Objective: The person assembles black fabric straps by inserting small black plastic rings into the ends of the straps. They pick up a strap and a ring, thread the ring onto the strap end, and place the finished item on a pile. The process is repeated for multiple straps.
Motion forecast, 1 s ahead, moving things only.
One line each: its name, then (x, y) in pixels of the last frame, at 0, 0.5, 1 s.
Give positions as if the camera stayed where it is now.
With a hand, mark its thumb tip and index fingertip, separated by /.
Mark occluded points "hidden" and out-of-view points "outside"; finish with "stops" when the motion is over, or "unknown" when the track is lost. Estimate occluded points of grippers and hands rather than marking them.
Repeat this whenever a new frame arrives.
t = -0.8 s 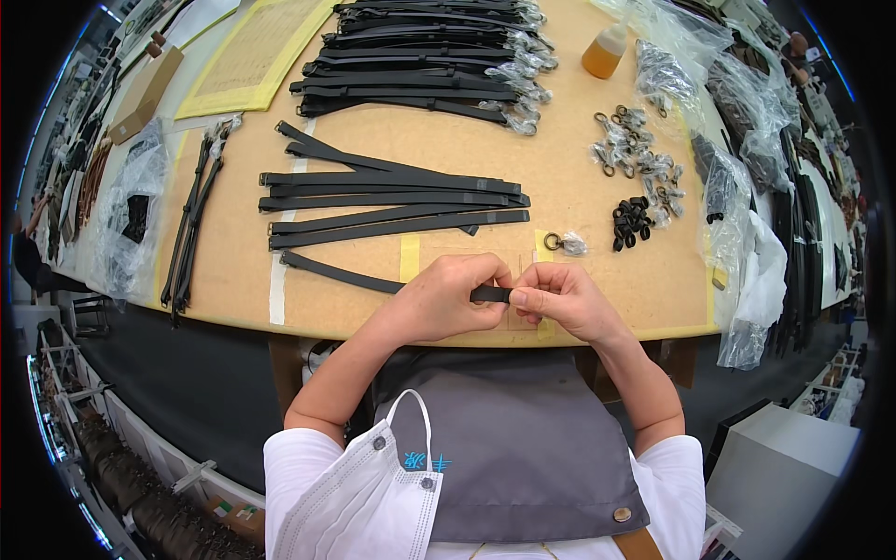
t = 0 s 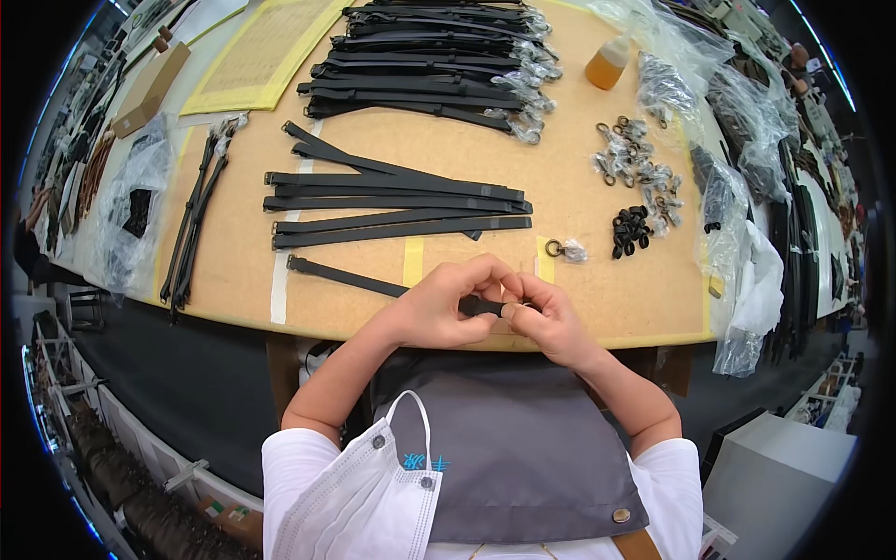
black fabric strap: (396, 291) (385, 302) (233, 119)
plastic-wrapped metal clasp: (567, 251) (567, 251) (258, 109)
left hand: (491, 319)/(509, 292) (496, 330)/(485, 331) (235, 127)/(232, 138)
right hand: (505, 307)/(504, 310) (502, 330)/(513, 312) (542, 233)/(541, 228)

